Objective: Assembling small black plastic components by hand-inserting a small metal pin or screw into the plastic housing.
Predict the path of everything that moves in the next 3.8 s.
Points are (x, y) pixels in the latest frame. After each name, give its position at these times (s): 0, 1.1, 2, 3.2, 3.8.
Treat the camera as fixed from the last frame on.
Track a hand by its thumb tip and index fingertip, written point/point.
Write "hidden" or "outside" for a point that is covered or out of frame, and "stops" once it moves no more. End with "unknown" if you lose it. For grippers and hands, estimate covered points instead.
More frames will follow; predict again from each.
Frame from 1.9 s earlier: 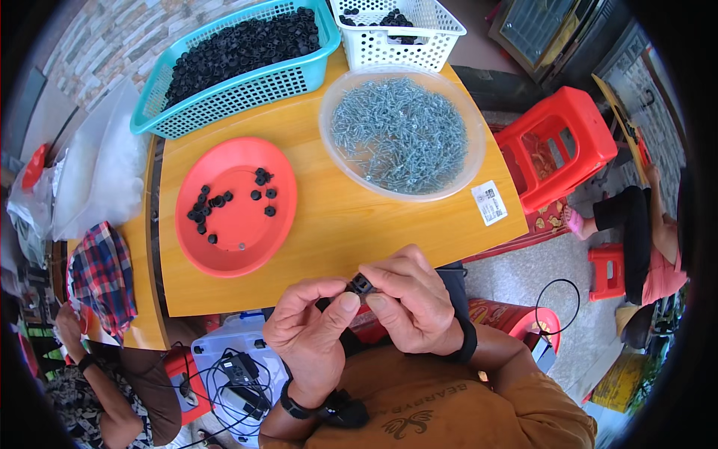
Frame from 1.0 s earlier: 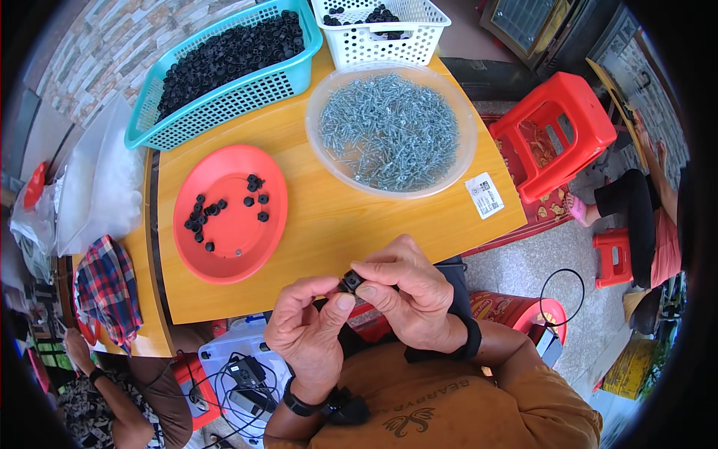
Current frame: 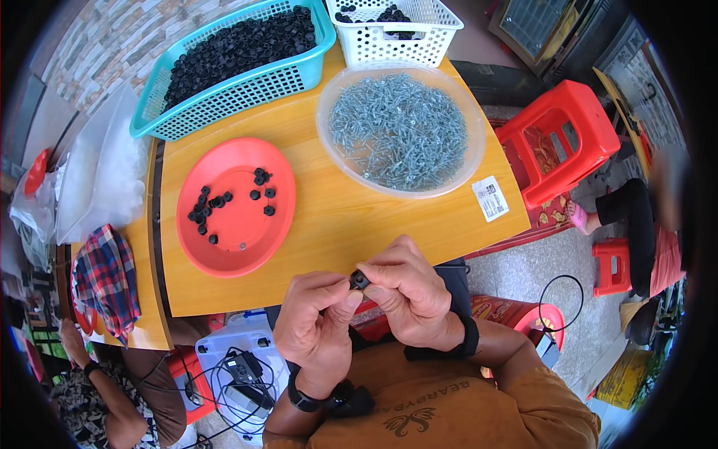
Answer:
black plastic component assembly: (359, 280) (347, 275) (353, 275) (375, 270) (368, 278)
left hand: (365, 293)/(346, 291) (340, 284)/(327, 282) (340, 284)/(333, 281) (373, 290)/(355, 277) (365, 289)/(351, 272)
right hand: (368, 288)/(366, 269) (355, 286)/(361, 262) (361, 285)/(364, 259) (374, 284)/(385, 253) (378, 289)/(378, 265)

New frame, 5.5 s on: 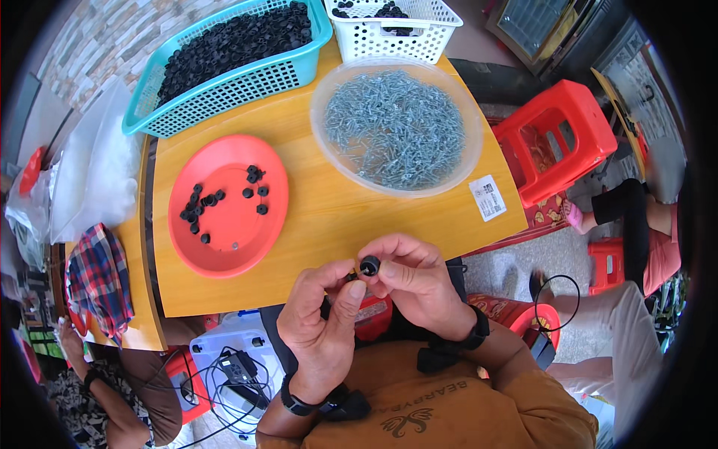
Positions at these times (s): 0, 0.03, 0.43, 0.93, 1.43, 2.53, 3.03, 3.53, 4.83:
left hand: (361, 287)/(346, 268) (362, 287)/(347, 267) (362, 282)/(350, 269) (362, 286)/(346, 272) (361, 289)/(348, 274) (357, 288)/(347, 269) (359, 285)/(351, 272) (368, 288)/(353, 275) (366, 291)/(355, 281)
right hand: (387, 265)/(367, 253) (386, 266)/(367, 254) (381, 273)/(365, 255) (379, 275)/(367, 257) (380, 275)/(369, 258) (376, 277)/(368, 257) (377, 276)/(369, 258) (374, 281)/(369, 262) (375, 284)/(371, 269)

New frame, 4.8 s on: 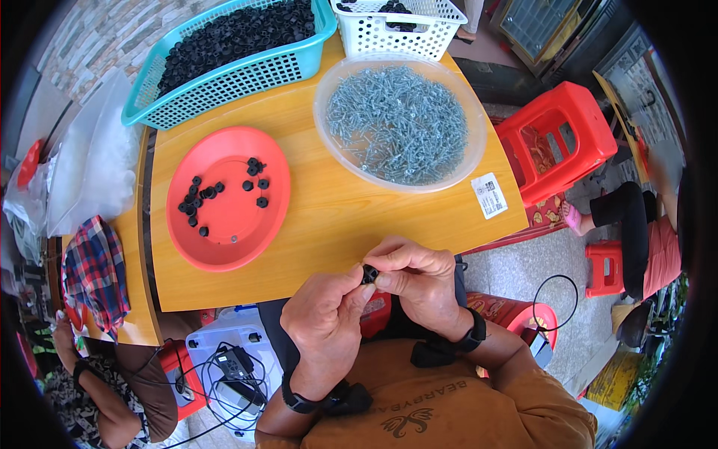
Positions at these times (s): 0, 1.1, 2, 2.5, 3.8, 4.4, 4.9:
black plastic component assembly: (369, 274) (361, 276) (356, 264) (352, 266) (350, 258) (346, 254) (351, 251)
left hand: (367, 287)/(356, 276) (359, 288)/(346, 273) (346, 270)/(340, 260) (337, 269)/(333, 262) (330, 260)/(331, 251) (323, 249)/(334, 254) (334, 259)/(336, 253)
right hand: (376, 280)/(372, 265) (372, 282)/(368, 267) (365, 274)/(365, 248) (360, 268)/(359, 247) (367, 269)/(350, 244) (365, 248)/(352, 254) (353, 264)/(347, 254)

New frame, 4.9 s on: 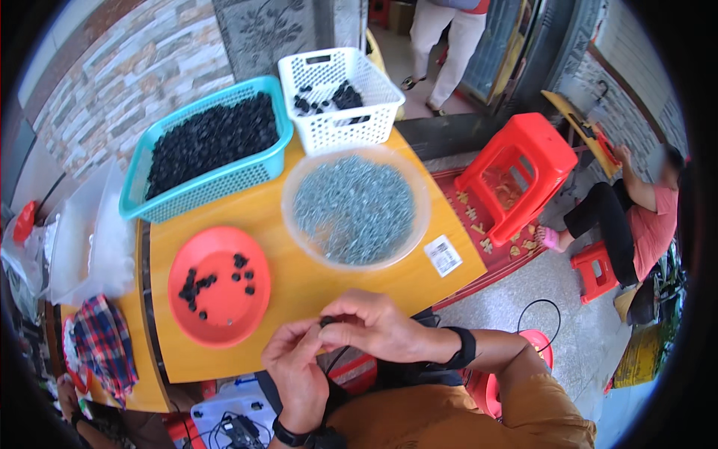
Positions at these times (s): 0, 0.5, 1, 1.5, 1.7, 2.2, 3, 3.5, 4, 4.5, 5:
black plastic component assembly: (328, 321) (370, 251) hidden hidden hidden hidden hidden hidden hidden hidden hidden
black plastic housing: (204, 283) (204, 283) (204, 283) (204, 283) (204, 283) (204, 283) (261, 321) (241, 311) stops
small black plastic cap: hidden hidden hidden hidden hidden hidden hidden hidden (191, 284) (235, 309) (268, 325)
left hand: (314, 329)/(316, 324) (285, 346)/(286, 332) (225, 336)/(225, 327) (212, 318)/(203, 306) (206, 314)/(197, 301) (212, 289)/(205, 270) (267, 330)/(256, 314) (210, 295)/(203, 280) (196, 290)/(192, 280) (237, 312)/(231, 303) (272, 330)/(262, 317)
right hand: (330, 331)/(325, 324) (363, 265)/(358, 258) (370, 152)/(370, 159) (373, 72)/(376, 52) (370, 95)/(368, 88) (372, 227)/(366, 225) (286, 316)/(281, 309) (311, 298)/(306, 292) (365, 256)/(361, 253) (333, 221)/(334, 222) (331, 226)/(331, 224)

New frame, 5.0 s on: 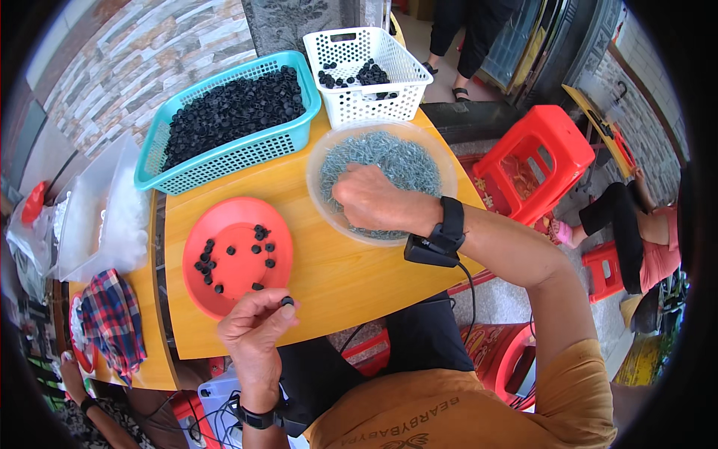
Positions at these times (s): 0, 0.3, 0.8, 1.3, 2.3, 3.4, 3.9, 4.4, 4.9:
black plastic housing: (257, 286) (257, 286) (257, 286) (257, 286) (257, 286) (257, 286) (257, 286) (261, 281) (292, 311)
small black plastic cap: (287, 301) (294, 301) (320, 292) (333, 300) (331, 303) (321, 315) (266, 324) (248, 325) (274, 311)
small metal pin: hidden hidden (359, 253) (341, 299) (338, 303) (326, 315) (272, 320) (252, 321) (279, 304)
left hand: (291, 307)/(281, 293) (297, 308)/(289, 294) (321, 300)/(313, 277) (339, 311)/(326, 290) (330, 309)/(324, 294) (320, 320)/(316, 307) (257, 328)/(262, 314) (241, 330)/(244, 317) (269, 316)/(270, 303)
right hand: (353, 203)/(352, 201) (365, 196)/(366, 195) (367, 253)/(365, 249) (350, 299)/(351, 290) (350, 306)/(353, 296) (337, 316)/(344, 313) (283, 280)/(281, 274) (273, 280)/(270, 278) (307, 315)/(300, 304)

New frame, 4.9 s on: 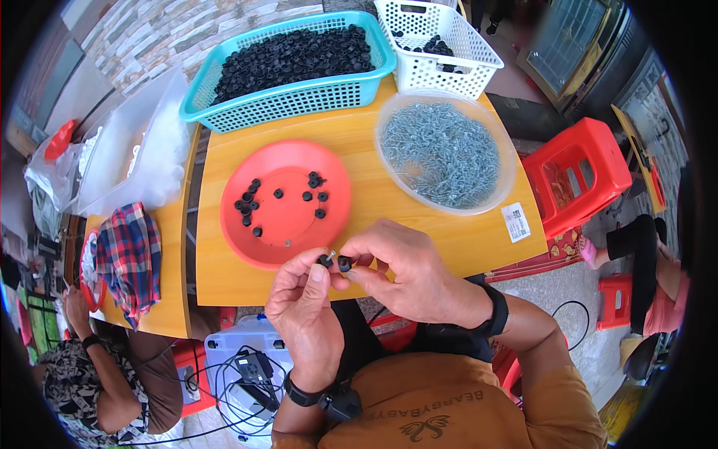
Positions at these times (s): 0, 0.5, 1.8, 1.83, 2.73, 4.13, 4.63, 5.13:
black plastic housing: (344, 264) (380, 268) (399, 271) (398, 271) (395, 269) (403, 276) stops
small black plastic cap: (324, 262) (359, 266) (387, 272) (387, 272) (386, 271) hidden hidden hidden
small metal pin: (331, 255) (366, 262) hidden hidden hidden hidden hidden hidden
left hand: (319, 267)/(321, 253) (353, 273)/(351, 256) (384, 280)/(377, 265) (384, 280)/(377, 265) (387, 280)/(379, 264) (400, 288)/(393, 272) (400, 287)/(390, 271) (398, 289)/(386, 279)
right hand: (359, 272)/(357, 257) (382, 284)/(383, 260) (410, 279)/(399, 256) (409, 279)/(399, 256) (402, 278)/(397, 257) (401, 284)/(404, 270) stops

